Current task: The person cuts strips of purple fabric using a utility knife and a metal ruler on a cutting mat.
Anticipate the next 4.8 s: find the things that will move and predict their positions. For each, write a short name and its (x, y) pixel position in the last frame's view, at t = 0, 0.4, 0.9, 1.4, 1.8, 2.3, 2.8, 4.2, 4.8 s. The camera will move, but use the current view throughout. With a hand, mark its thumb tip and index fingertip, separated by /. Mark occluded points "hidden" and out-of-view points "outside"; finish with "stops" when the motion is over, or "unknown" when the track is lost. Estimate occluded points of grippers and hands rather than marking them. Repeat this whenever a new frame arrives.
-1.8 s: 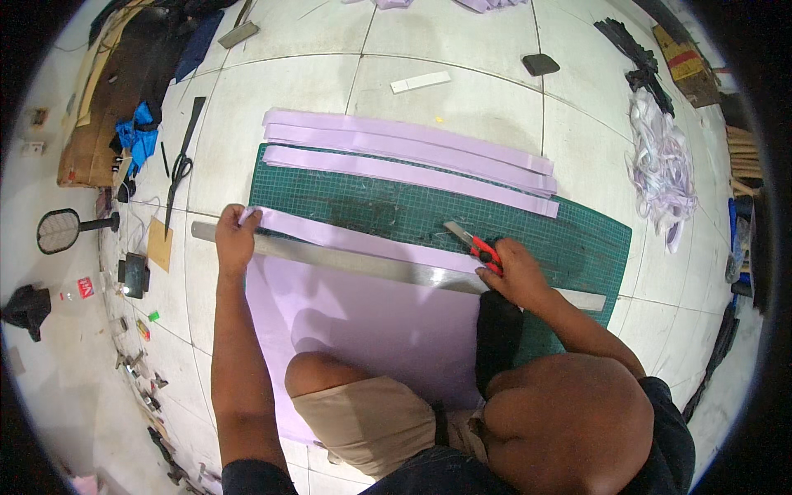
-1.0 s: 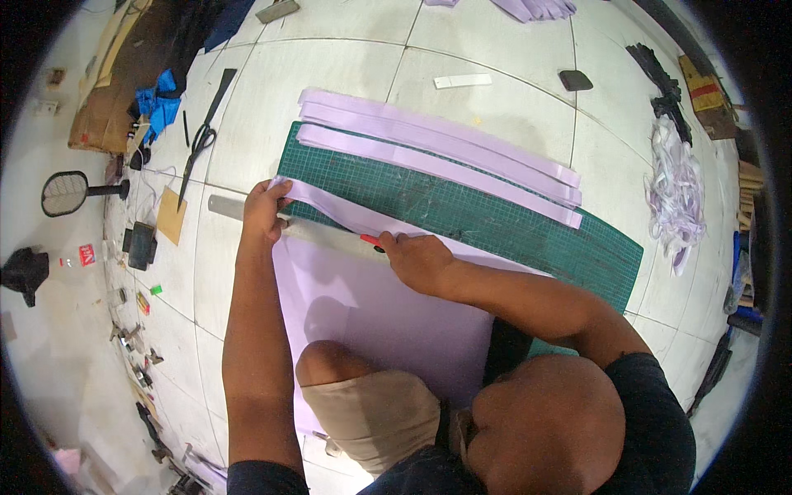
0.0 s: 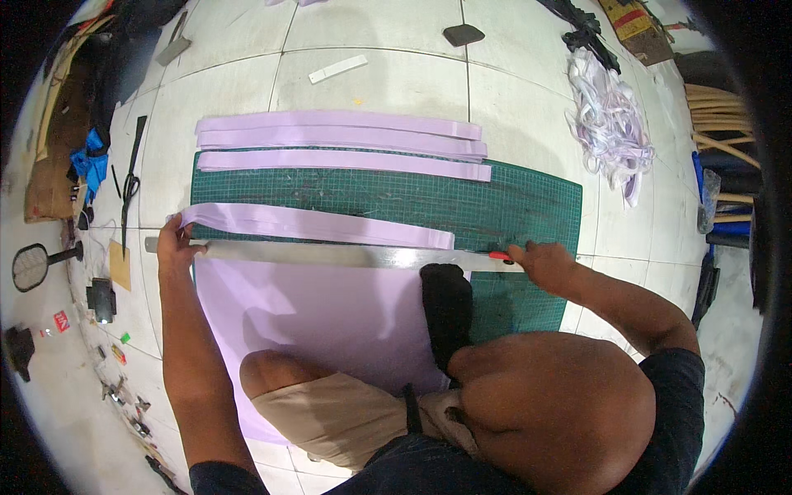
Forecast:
red utility knife: (500, 256) (440, 191) (443, 207) (458, 183) (520, 222) (497, 240) (499, 259) (494, 247) (491, 259)
long metal ruler: (346, 256) (346, 256) (346, 256) (346, 256) (344, 251) (339, 227) (334, 239) (349, 256) (342, 264)
purple fabric strip: (322, 226) (321, 218) (282, 195) (339, 178) (344, 173) stops
left hand: (177, 215)/(183, 214) (180, 193)/(169, 187) (98, 172)/(102, 165) (215, 175)/(208, 176) (212, 222)/(192, 223) (248, 263)/(222, 249) (237, 267)/(215, 260) (261, 269)/(216, 249) (259, 271)/(210, 256)
right hand: (527, 268)/(521, 255) (424, 245)/(429, 186) (434, 241)/(445, 211) (479, 203)/(486, 181) (511, 248)/(525, 232) (493, 271)/(505, 244) (492, 289)/(501, 262) (484, 282)/(501, 258) (483, 284)/(502, 266)

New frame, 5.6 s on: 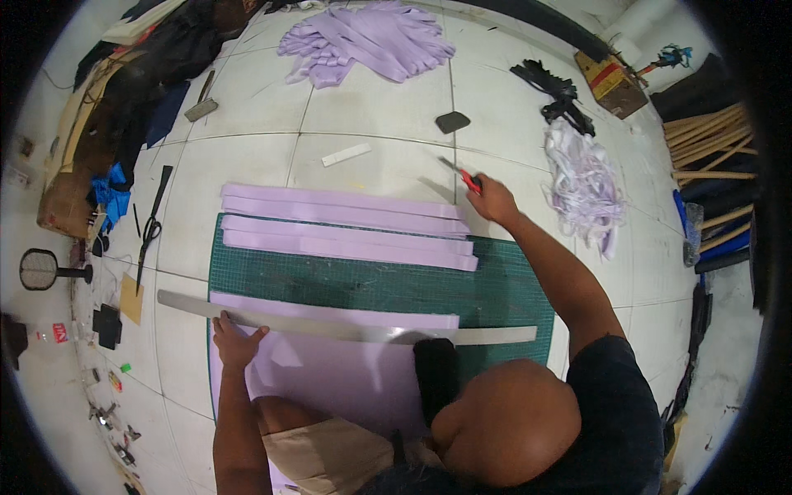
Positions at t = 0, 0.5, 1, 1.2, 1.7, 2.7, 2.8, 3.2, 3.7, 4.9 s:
red utility knife: (465, 177) (397, 142) (506, 267) (490, 275) (471, 274) (396, 240) (338, 228) (240, 241) (241, 243) (240, 306)
small white measuring strip: (345, 155) (372, 151) (474, 298) (466, 304) (460, 302) (378, 283) (322, 273) (235, 276) (240, 274) (266, 255)
left hand: (264, 332)/(220, 313) (262, 339)/(220, 317) (264, 329)/(223, 309) (260, 329)/(218, 309) (261, 327)/(220, 309) (275, 330)/(227, 315) (278, 330)/(229, 315) (282, 328)/(233, 313) (283, 327)/(234, 313) (256, 323)/(214, 302)
right hand: (468, 193)/(476, 185) (383, 160)/(390, 143) (490, 286)/(491, 274) (479, 289)/(478, 279) (464, 287)/(464, 274) (385, 264)/(386, 249) (329, 251)/(335, 238) (235, 257)/(243, 249) (240, 259)/(250, 250) (260, 313)/(258, 304)

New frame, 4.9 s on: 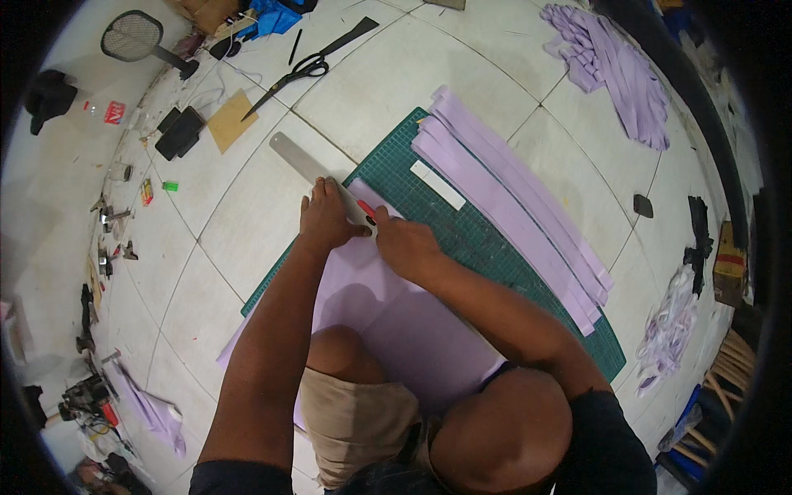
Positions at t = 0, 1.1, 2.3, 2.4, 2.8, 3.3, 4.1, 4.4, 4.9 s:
red utility knife: (366, 210) (436, 267) (521, 295) (451, 254) (364, 210) (359, 201) (553, 382) (563, 390) (431, 241)
left hand: (366, 236)/(330, 184) (360, 230)/(353, 178) (356, 227)/(339, 168) (361, 231)/(337, 169) (363, 233)/(337, 167) (362, 233)/(354, 179) (347, 216)/(348, 167) (351, 221)/(350, 169) (361, 230)/(335, 169)
right hand: (385, 234)/(388, 222) (454, 288)/(454, 278) (524, 325)/(533, 310) (465, 284)/(475, 272) (376, 234)/(380, 223) (377, 223)/(380, 215) (560, 394)/(562, 384) (577, 404)/(580, 394) (441, 268)/(451, 260)

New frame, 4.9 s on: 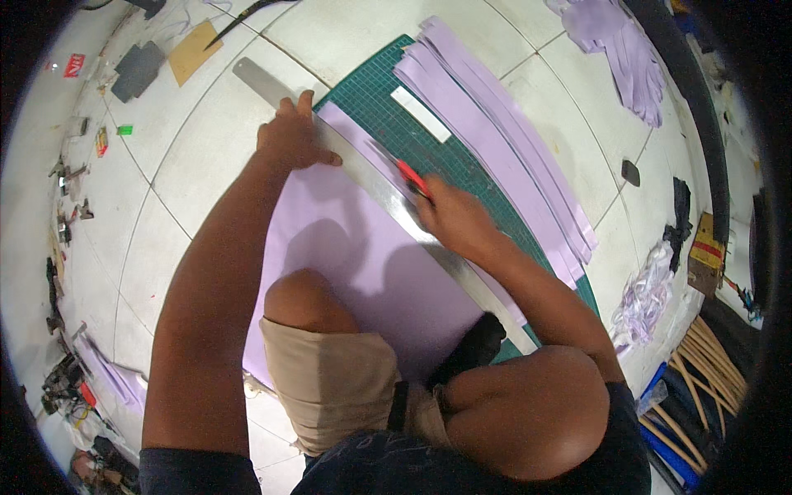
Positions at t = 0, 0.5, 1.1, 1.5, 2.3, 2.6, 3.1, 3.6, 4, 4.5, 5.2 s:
red utility knife: (411, 176) (339, 136) (399, 185) (518, 328) (371, 171) (339, 140) (331, 131) (419, 212) (527, 342) (529, 266) (501, 266)
purple fabric strip: (394, 173) (394, 173) (394, 173) (394, 173) (394, 173) (394, 173) (394, 173) (394, 173) (394, 173) (436, 225) (470, 203)
left hand: (332, 163)/(306, 95) (331, 165)/(313, 96) (328, 162)/(329, 102) (311, 153)/(316, 96) (326, 166)/(313, 101) (326, 165)/(307, 98) (327, 164)/(310, 98) (321, 161)/(303, 90) (313, 156)/(301, 90) (316, 121)/(294, 101) (348, 50)/(344, 36)
right hand: (422, 206)/(432, 198) (355, 159)/(362, 151) (419, 207)/(415, 193) (530, 344)/(529, 333) (393, 193)/(396, 183) (358, 166)/(362, 154) (347, 157)/(350, 147) (438, 237)/(436, 222) (540, 358)/(539, 346) (513, 288)/(528, 281) (484, 291)/(506, 276)

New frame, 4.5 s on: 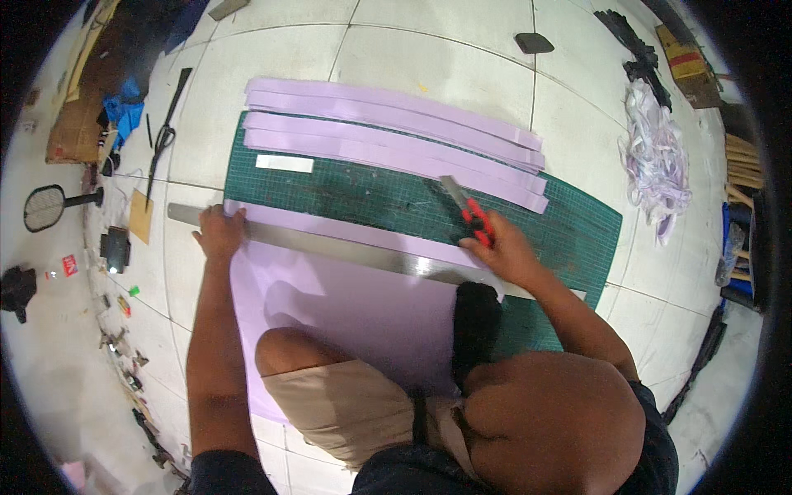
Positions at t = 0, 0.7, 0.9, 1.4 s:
red utility knife: (471, 214) (449, 232) (507, 247) (455, 243)
purple fabric strip: (365, 234) (325, 215) (373, 220) (364, 223)
left hand: (237, 215)/(216, 211) (179, 185)/(175, 175) (240, 179)/(235, 172) (216, 183)/(212, 178)
right hand: (465, 247)/(483, 228) (444, 265)/(461, 237) (492, 277)/(511, 250) (462, 271)/(475, 242)

